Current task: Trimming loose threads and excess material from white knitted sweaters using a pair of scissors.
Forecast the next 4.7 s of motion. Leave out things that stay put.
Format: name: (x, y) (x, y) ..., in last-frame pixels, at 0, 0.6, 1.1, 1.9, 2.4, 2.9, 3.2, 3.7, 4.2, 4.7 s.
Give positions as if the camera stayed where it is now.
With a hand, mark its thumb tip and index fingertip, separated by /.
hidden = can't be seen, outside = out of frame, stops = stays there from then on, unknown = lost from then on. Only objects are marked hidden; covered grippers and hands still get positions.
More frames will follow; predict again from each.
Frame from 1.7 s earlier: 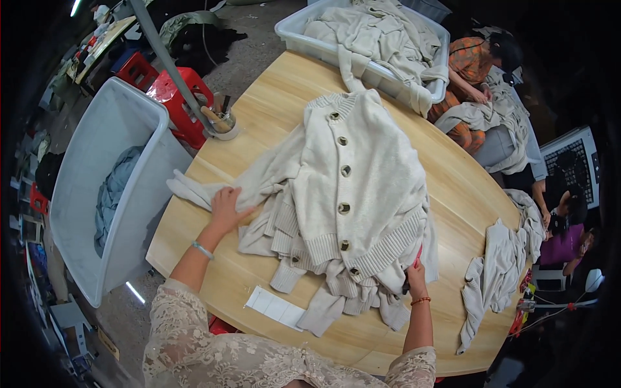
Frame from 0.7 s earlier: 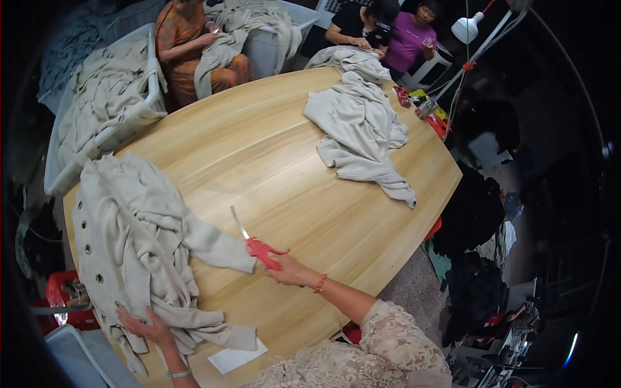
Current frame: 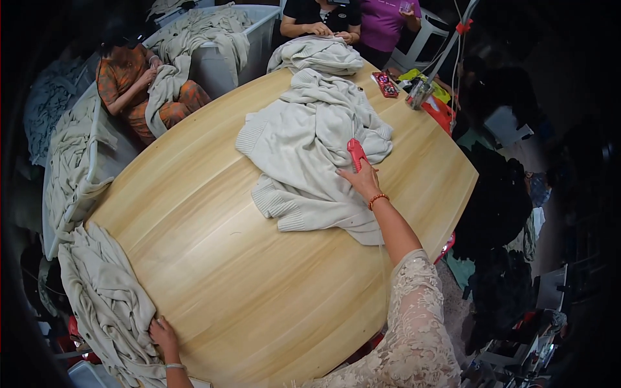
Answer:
red air blow gun with metal nozzle: (356, 152) (296, 222) (315, 259) (254, 355) (246, 352) (244, 335) (461, 192) (212, 306) (302, 350) (303, 344)
stack of white buttoned cardigans: (107, 296) (114, 311) (114, 311) (116, 326) (109, 328) stops
white knitted cardigan: (320, 184) (296, 231) (271, 279) outside outside outside hidden outside (219, 383) outside
white knitted cardigan: (306, 121) (294, 157) (264, 185) (229, 248) (250, 261) (263, 243) stops
left hand: (164, 318)/(152, 314) (234, 313)/(209, 299) (254, 310)/(235, 298) (186, 387)/(170, 375) outside outside unknown
right hand: (338, 172)/(354, 164) (299, 247)/(301, 230) (318, 289)/(320, 267) (267, 384)/(263, 372) (253, 381)/(250, 363) (253, 366)/(241, 349) (446, 239)/(402, 220) (233, 336)/(225, 316) (306, 370)/(304, 360) (311, 361)/(301, 349)

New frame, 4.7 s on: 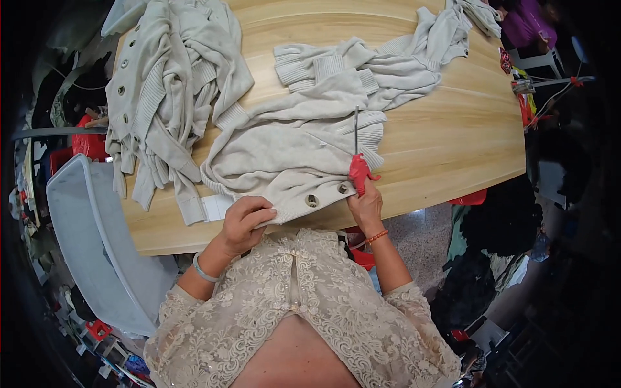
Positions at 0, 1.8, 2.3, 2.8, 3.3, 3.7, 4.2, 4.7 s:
red air blow gun with metal nozzle: (358, 170) (357, 155) (291, 160) (296, 162) (407, 149) (403, 139) (400, 168) (366, 164)
white knitted cardigan: (291, 155) (288, 138) (289, 125) (293, 136) (286, 145) (291, 142) (281, 143) (281, 143)
left hand: (266, 220)/(272, 211) (262, 186)/(254, 164) (269, 172)/(257, 158) (252, 226)/(255, 217) (220, 222)/(222, 218) (306, 182)/(306, 162) (363, 156)/(365, 131) (368, 157)/(369, 130)
right hand: (353, 190)/(354, 173) (362, 170)/(364, 165) (302, 179)/(305, 170) (314, 182)/(310, 167) (407, 163)/(410, 161) (414, 149)/(417, 138) (404, 180)/(407, 172) (373, 175)/(374, 165)

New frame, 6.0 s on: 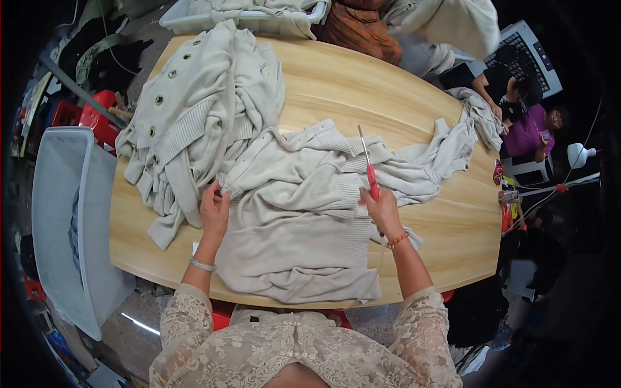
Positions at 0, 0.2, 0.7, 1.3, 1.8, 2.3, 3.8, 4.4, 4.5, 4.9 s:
red air blow gun with metal nozzle: (372, 178) (355, 127) (340, 119) (394, 265) (327, 276) (312, 269) (355, 300) (357, 317) (364, 313) (372, 315)
white knitted cardigan: (296, 218) (296, 216) (296, 215) (303, 236) (299, 236) (295, 237) (293, 233) (290, 237) stops
left hand: (229, 200)/(222, 187) (234, 188)/(225, 174) (243, 198)/(235, 186) (226, 246)/(231, 237) (229, 243)/(231, 236) (257, 248)/(256, 238) (316, 268)/(317, 257) (316, 280)/(317, 276) (322, 280)/(325, 274) (339, 279)/(343, 273)
right hand: (358, 200)/(362, 210) (347, 140)/(353, 145) (332, 134)/(340, 136) (400, 273)/(402, 266) (329, 282)/(331, 272) (318, 279)/(315, 268) (358, 308)/(359, 300) (366, 324)/(366, 318) (369, 322)/(370, 316) (375, 322)/(377, 317)

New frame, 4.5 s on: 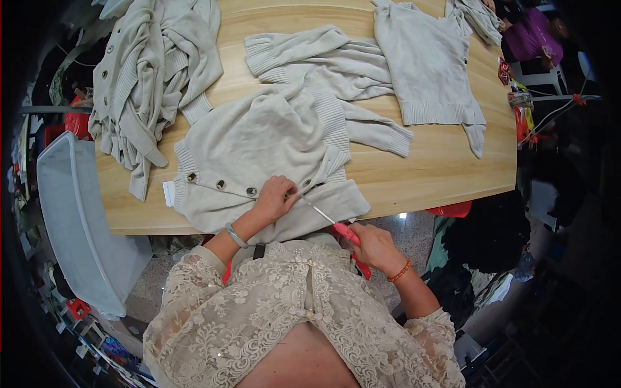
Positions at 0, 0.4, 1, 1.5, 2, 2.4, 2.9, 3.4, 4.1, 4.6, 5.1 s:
red air blow gun with metal nozzle: (344, 231) (356, 233) (366, 236) (371, 235) (398, 166) (396, 85) (398, 192) (458, 140) (472, 114) (437, 178) (386, 106)
white knitted cardigan: (427, 66) (427, 66) (427, 66) (427, 66) (427, 66) (431, 65) (427, 103) (408, 117) (428, 112) (387, 129) (352, 137)
left hand: (294, 196)/(295, 188) (315, 193)/(317, 184) (327, 191)/(332, 173) (337, 191)/(339, 184) (317, 135)/(316, 115) (304, 140)/(303, 118) (301, 134)/(300, 111) (373, 74)/(371, 46) (401, 53)/(403, 51) (236, 131)/(236, 117) (311, 160)/(317, 143)
right hand: (352, 242)/(353, 234) (361, 241)/(364, 235) (368, 244)/(369, 237) (373, 246)/(376, 240) (395, 171)/(400, 175) (385, 103)/(397, 100) (403, 211)/(400, 206) (441, 144)/(448, 145) (460, 123)/(457, 121) (421, 191)/(417, 191) (375, 122)/(382, 119)

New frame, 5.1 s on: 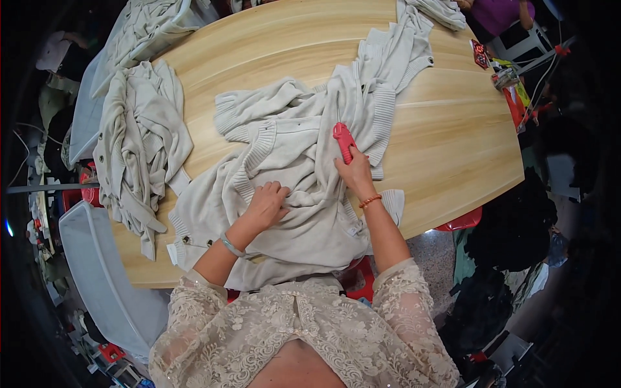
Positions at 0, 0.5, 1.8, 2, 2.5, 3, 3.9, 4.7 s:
red air blow gun with metal nozzle: (343, 139) (390, 256) (416, 204) (424, 202) (409, 176) (424, 180) (331, 198) (358, 219)
white knitted cardigan: (306, 184) (309, 192) (319, 200) (325, 197) (327, 191) (307, 201) (237, 234) (253, 218)
left hand: (282, 210)/(283, 194) (279, 229)/(272, 207) (266, 134)/(264, 133) (274, 135)/(269, 133) (282, 142)/(278, 142) (227, 191)/(231, 185) (162, 266)/(169, 264) (308, 223)/(309, 201)
right hand: (333, 159)/(343, 153) (378, 270)/(377, 256) (407, 224)/(415, 217) (410, 215)/(417, 210) (399, 194)/(405, 187) (406, 195)/(410, 194) (319, 232)/(326, 224) (360, 231)/(364, 214)

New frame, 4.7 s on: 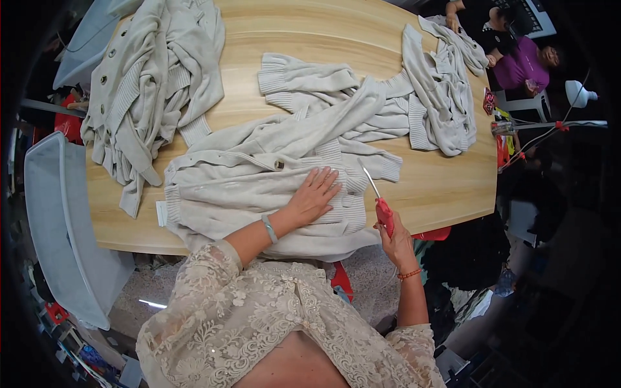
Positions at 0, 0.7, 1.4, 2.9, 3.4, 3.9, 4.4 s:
red air blow gun with metal nozzle: (383, 213) (319, 213) (362, 231) (243, 234) (268, 144) (323, 122) (369, 202)
white knitted cardigan: (272, 189) (265, 192) (265, 192) (265, 192) (263, 189) (255, 192) (275, 193)
left hand: (331, 207)/(339, 186) (330, 206)/(339, 185) (324, 211)/(331, 190) (208, 206)/(203, 188) (186, 165)/(187, 152) (142, 158)/(142, 145) (201, 220)/(204, 210)
right hand: (382, 224)/(388, 211) (330, 226)/(332, 216) (365, 242)/(365, 232) (255, 238)/(263, 231) (266, 168)/(279, 154) (329, 150)/(331, 140) (370, 217)/(377, 210)

